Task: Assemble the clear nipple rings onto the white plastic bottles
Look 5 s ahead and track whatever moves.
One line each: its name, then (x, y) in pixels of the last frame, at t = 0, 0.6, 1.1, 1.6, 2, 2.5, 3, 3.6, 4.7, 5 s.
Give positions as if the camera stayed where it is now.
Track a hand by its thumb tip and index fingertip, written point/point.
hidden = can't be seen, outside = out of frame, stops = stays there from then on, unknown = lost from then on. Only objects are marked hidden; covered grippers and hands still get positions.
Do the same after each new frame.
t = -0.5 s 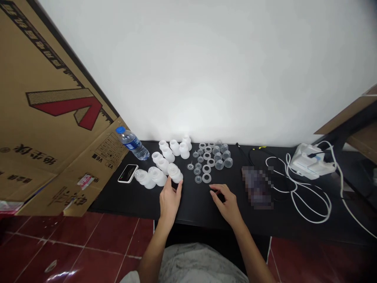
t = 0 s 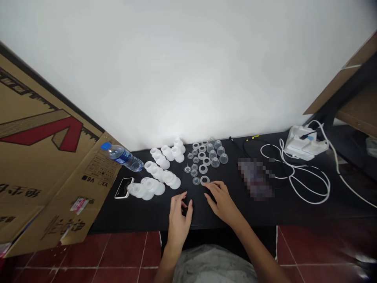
clear screw ring: (205, 181) (209, 187) (208, 187) (204, 189) (205, 190) (206, 191) (205, 191) (206, 194) stops
clear silicone nipple: (196, 181) (199, 185) (201, 187) (203, 190) (204, 190) (206, 192) (205, 192) (206, 193) (207, 195) (209, 195)
left hand: (189, 201)/(187, 193) (198, 189)/(201, 183) (200, 190)/(200, 186) (204, 195)/(204, 184) (206, 195)/(204, 185) (207, 195)/(206, 187) (205, 197)/(206, 187) (208, 198)/(207, 189) stops
right hand: (208, 194)/(200, 183) (210, 192)/(209, 192) (210, 191)/(210, 192) (209, 194)/(207, 193) (212, 190)/(209, 191) stops

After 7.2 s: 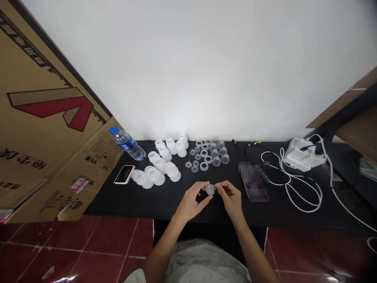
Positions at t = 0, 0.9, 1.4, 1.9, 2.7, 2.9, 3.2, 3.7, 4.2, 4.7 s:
clear screw ring: (210, 189) (212, 183) (213, 181) (214, 182) (213, 185) (214, 184) (213, 181) (212, 179) (208, 184) (206, 185)
clear silicone nipple: (213, 189) (217, 183) (217, 182) (218, 183) (216, 185) (217, 184) (217, 183) (217, 181) (213, 185) (211, 186)
white plastic bottle: (181, 149) (181, 149) (181, 149) (187, 153) (189, 184) (190, 184) stops
left hand: (210, 196)/(210, 184) (201, 186)/(204, 181) (202, 160)/(196, 146) (190, 155)/(194, 146) (194, 194)/(187, 180) (194, 193)/(185, 177) (192, 194)/(191, 183) (186, 189)/(184, 176) stops

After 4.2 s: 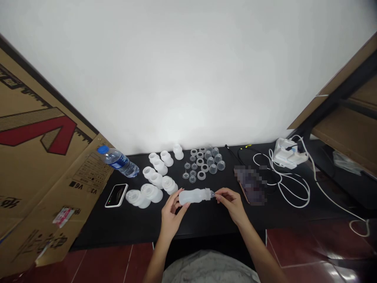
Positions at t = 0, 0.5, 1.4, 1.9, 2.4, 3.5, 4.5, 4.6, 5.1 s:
clear screw ring: (208, 194) (206, 195) (207, 198) (208, 198) (208, 198) (209, 198) (212, 185) (211, 180) (204, 173)
clear silicone nipple: (213, 194) (211, 195) (212, 197) (212, 198) (213, 198) (213, 198) (217, 186) (214, 178) (207, 171)
white plastic bottle: (193, 197) (193, 197) (194, 199) (194, 199) (195, 200) (196, 199) (203, 185) (202, 184) (197, 181)
left hand: (187, 202)/(183, 189) (187, 203)/(183, 189) (188, 205)/(184, 192) (189, 205)/(185, 192) (190, 205)/(187, 193) (191, 206)/(187, 193) (200, 187)/(206, 177) (201, 187)/(202, 175) (199, 184)/(195, 175)
right hand: (216, 195)/(216, 194) (214, 196)/(214, 195) (215, 193)/(216, 199) (216, 192)/(217, 204) (208, 204)/(207, 195) (207, 205)/(206, 194) (211, 191)/(213, 179) (214, 184)/(213, 176) (215, 171)/(214, 167)

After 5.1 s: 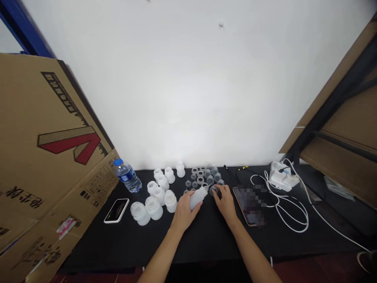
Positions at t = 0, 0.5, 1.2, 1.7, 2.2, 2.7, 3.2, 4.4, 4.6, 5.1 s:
clear screw ring: (204, 191) (205, 192) (208, 194) (208, 195) (207, 195) (209, 190) (213, 189) (167, 184) stops
clear silicone nipple: (207, 189) (208, 189) (211, 191) (211, 192) (211, 193) (212, 186) (215, 185) (166, 181) stops
white plastic bottle: (197, 198) (197, 199) (199, 201) (199, 201) (198, 201) (202, 200) (208, 200) (169, 188) stops
clear dome cap: (214, 190) (216, 190) (211, 191) (211, 192) (211, 193) (212, 187) (215, 185) (166, 181) stops
left hand: (199, 202)/(195, 192) (200, 202)/(197, 193) (200, 204)/(199, 193) (200, 205)/(199, 194) (200, 205)/(198, 195) (202, 208)/(202, 192) (198, 201)/(199, 190) (196, 204)/(195, 191) (195, 203)/(195, 189) (190, 204)/(195, 189)
right hand: (214, 190)/(214, 186) (220, 186)/(219, 186) (214, 191)/(213, 191) (215, 191)/(214, 194) (214, 192)/(214, 195) (210, 199)/(212, 184) (213, 193)/(217, 179) (173, 194)/(168, 183) (182, 177)/(180, 171) (192, 176)/(190, 172)

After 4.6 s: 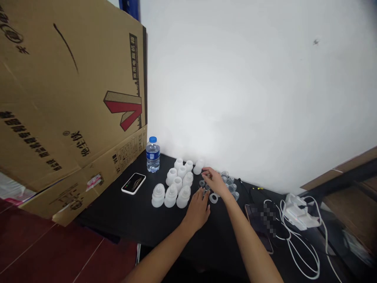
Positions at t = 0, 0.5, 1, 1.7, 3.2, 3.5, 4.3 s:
clear screw ring: (214, 198) (214, 198) (214, 200) (223, 204) stops
clear silicone nipple: hidden hidden (207, 199) (218, 206) stops
left hand: (206, 205)/(210, 192) (202, 204)/(210, 192) (201, 201)/(209, 196) (213, 204)/(215, 205) (217, 211)/(222, 206) stops
right hand: (203, 176)/(201, 169) (211, 178)/(209, 174) (213, 205)/(212, 203) (222, 203)/(221, 206) (221, 208)/(220, 206) stops

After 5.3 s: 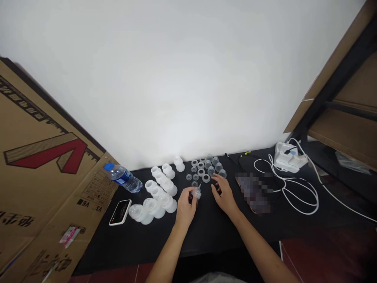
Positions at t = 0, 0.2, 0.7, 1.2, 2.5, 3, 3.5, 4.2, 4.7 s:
clear screw ring: (197, 193) (199, 194) (200, 196) (197, 193) (196, 176) (194, 177) (197, 177) (200, 175) (202, 176)
white plastic bottle: (179, 164) (179, 164) (179, 164) (179, 164) (211, 184) (205, 186) (207, 186) stops
left hand: (194, 193)/(196, 190) (196, 195)/(198, 190) (196, 196)/(200, 194) (192, 194)/(197, 187) (196, 172)/(196, 166) (193, 175)/(193, 171) (196, 177)/(197, 170) (198, 178)/(198, 169) (200, 177)/(191, 169)
right hand: (213, 186)/(210, 178) (205, 194)/(201, 186) (201, 182)/(201, 182) (184, 165)/(178, 158) (210, 178)/(213, 168) (202, 187)/(200, 180) (203, 187)/(201, 181) (204, 183)/(204, 180) (202, 187)/(204, 180)

